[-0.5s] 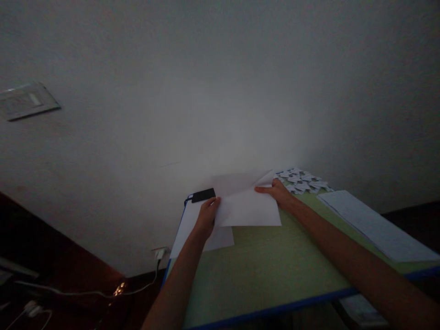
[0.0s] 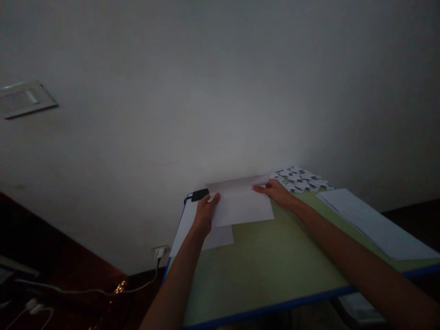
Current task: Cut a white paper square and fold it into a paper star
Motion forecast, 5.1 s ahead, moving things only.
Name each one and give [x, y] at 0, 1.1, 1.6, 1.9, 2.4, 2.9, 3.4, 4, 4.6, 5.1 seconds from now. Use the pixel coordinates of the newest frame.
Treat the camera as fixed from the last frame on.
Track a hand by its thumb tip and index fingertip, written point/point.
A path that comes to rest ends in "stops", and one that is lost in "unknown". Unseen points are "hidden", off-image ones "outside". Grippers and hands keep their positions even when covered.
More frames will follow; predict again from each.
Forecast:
creased white paper sheet: [241, 200] [233, 193] [227, 151] [226, 132] [231, 141] [233, 141] [231, 143] [227, 158] [229, 164] [233, 164]
left hand: [222, 193]/[221, 195] [221, 196]/[217, 189] [213, 140]/[206, 136] [220, 122]/[212, 125] [221, 124]/[212, 123] [217, 122]/[211, 120] [217, 124]/[210, 121] [195, 109]/[199, 123] [191, 111]/[190, 117] [193, 111]/[193, 122]
right hand: [253, 189]/[250, 187] [235, 209]/[227, 197] [231, 138]/[228, 143] [232, 127]/[230, 113] [251, 105]/[252, 103] [251, 105]/[252, 96] [253, 103]/[251, 100] [248, 110]/[248, 106] [250, 112]/[247, 111] [251, 108]/[248, 109]

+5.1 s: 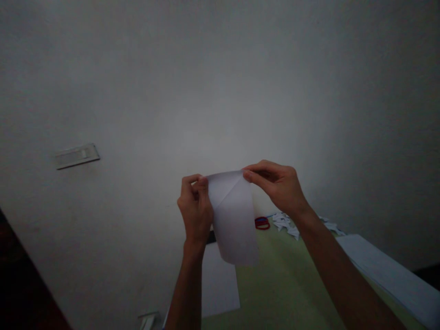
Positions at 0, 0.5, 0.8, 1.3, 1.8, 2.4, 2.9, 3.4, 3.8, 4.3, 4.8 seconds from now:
creased white paper sheet: [233, 216] [234, 215] [238, 205] [227, 209] [224, 183] [238, 196] [238, 206] [238, 206] [239, 207] [236, 211] [236, 211]
left hand: [205, 177]/[204, 182] [207, 176]/[202, 181] [218, 178]/[215, 194] [218, 180]/[214, 196] [207, 179]/[218, 187] [228, 185]/[223, 188] [230, 187]/[224, 191] [230, 185]/[224, 187] [229, 186]/[225, 187] [221, 181]/[219, 192] [207, 178]/[210, 201]
right hand: [244, 175]/[242, 174] [243, 172]/[242, 171] [255, 163]/[255, 161] [257, 168]/[251, 151] [237, 187]/[238, 188] [242, 174]/[241, 169] [242, 177]/[246, 174] stops

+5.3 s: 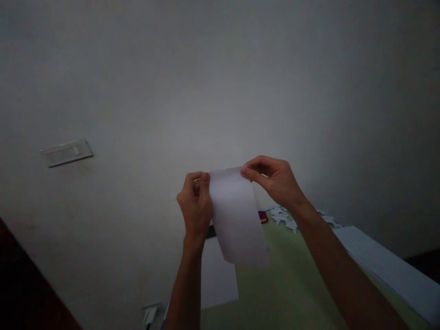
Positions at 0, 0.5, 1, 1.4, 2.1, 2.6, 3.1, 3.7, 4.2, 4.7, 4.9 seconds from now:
creased white paper sheet: [237, 216] [234, 205] [236, 203] [237, 198] [228, 177] [233, 189] [231, 188] [232, 191] [227, 199] [236, 202] [235, 201]
left hand: [208, 173]/[208, 180] [208, 172]/[211, 191] [215, 175]/[215, 189] [225, 177]/[223, 194] [201, 172]/[210, 180] [206, 176]/[204, 193] [204, 174]/[204, 189] [203, 174]/[206, 190] [198, 174]/[203, 186] [213, 177]/[215, 187] [211, 176]/[213, 188]
right hand: [240, 171]/[243, 173] [244, 164]/[247, 165] [247, 162]/[250, 162] [253, 154]/[253, 156] [241, 176]/[239, 177] [240, 185]/[239, 183] [238, 182]/[238, 181] [237, 180]/[238, 182] [233, 183]/[236, 188] [241, 167]/[242, 169] [240, 168]/[242, 169]

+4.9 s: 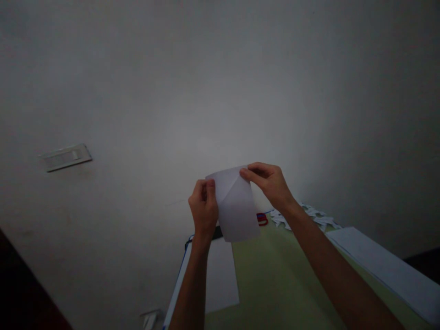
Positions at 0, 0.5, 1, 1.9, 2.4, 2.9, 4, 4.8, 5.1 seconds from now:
creased white paper sheet: [235, 204] [241, 209] [239, 209] [240, 214] [238, 204] [225, 199] [220, 176] [236, 190] [236, 199]
left hand: [212, 180]/[214, 191] [218, 180]/[217, 185] [215, 180]/[217, 186] [212, 178]/[215, 186] [218, 179]/[217, 196] [202, 177]/[204, 195] [214, 185]/[210, 183] [217, 186]/[215, 188] [212, 178]/[212, 182]
right hand: [240, 172]/[241, 173] [242, 170]/[243, 170] [242, 172]/[242, 173] [241, 172]/[241, 174] [245, 165]/[245, 168] [233, 188]/[237, 191] [242, 178]/[237, 175] [245, 177]/[246, 179] [239, 174]/[238, 171]

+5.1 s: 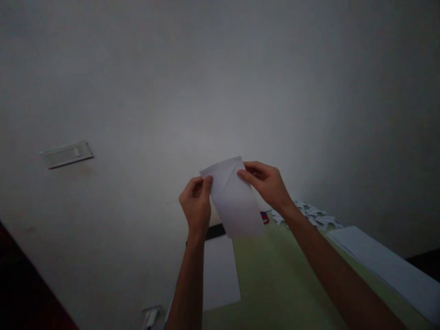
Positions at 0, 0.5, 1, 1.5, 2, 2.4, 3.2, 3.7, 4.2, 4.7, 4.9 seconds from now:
creased white paper sheet: [235, 197] [240, 200] [241, 206] [239, 208] [239, 212] [238, 212] [234, 210] [232, 199] [220, 204] [226, 180] [230, 188]
left hand: [211, 176]/[211, 180] [215, 176]/[213, 180] [216, 179]/[217, 183] [213, 179]/[211, 180] [211, 177]/[210, 182] [212, 175]/[209, 180] [210, 178]/[210, 180] [211, 177]/[212, 189] [217, 179]/[218, 187] [183, 177]/[202, 178] [206, 182]/[204, 177]
right hand: [238, 172]/[237, 169] [241, 166]/[240, 167] [243, 165]/[243, 171] [243, 168]/[243, 175] [241, 172]/[241, 177] [242, 171]/[240, 176] [235, 173]/[238, 175] [231, 181]/[231, 181] [234, 187]/[229, 176] [244, 177]/[243, 181] [243, 183]/[241, 185]

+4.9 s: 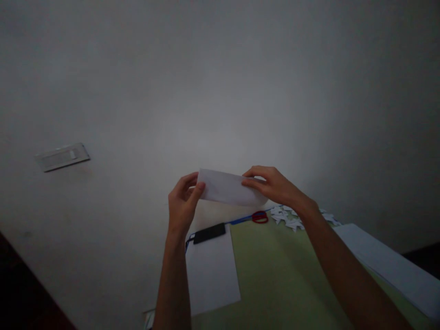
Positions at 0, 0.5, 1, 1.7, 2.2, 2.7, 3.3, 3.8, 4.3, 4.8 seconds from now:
creased white paper sheet: [229, 187] [233, 194] [235, 194] [237, 194] [233, 195] [231, 192] [231, 193] [231, 193] [258, 237] [276, 274]
left hand: [202, 181]/[200, 176] [202, 182]/[200, 185] [204, 184]/[201, 186] [203, 182]/[200, 182] [197, 181]/[193, 182] [193, 180]/[191, 182] [194, 181]/[191, 183] [194, 181]/[191, 184] [223, 226]/[223, 231] [241, 262]/[242, 262]
right hand: [243, 181]/[241, 184] [246, 180]/[244, 180] [248, 177]/[248, 178] [249, 177]/[250, 178] [253, 183]/[251, 177] [253, 172]/[253, 167] [254, 171]/[255, 172] [253, 171]/[255, 173] [274, 219]/[276, 222] [294, 252]/[294, 251]

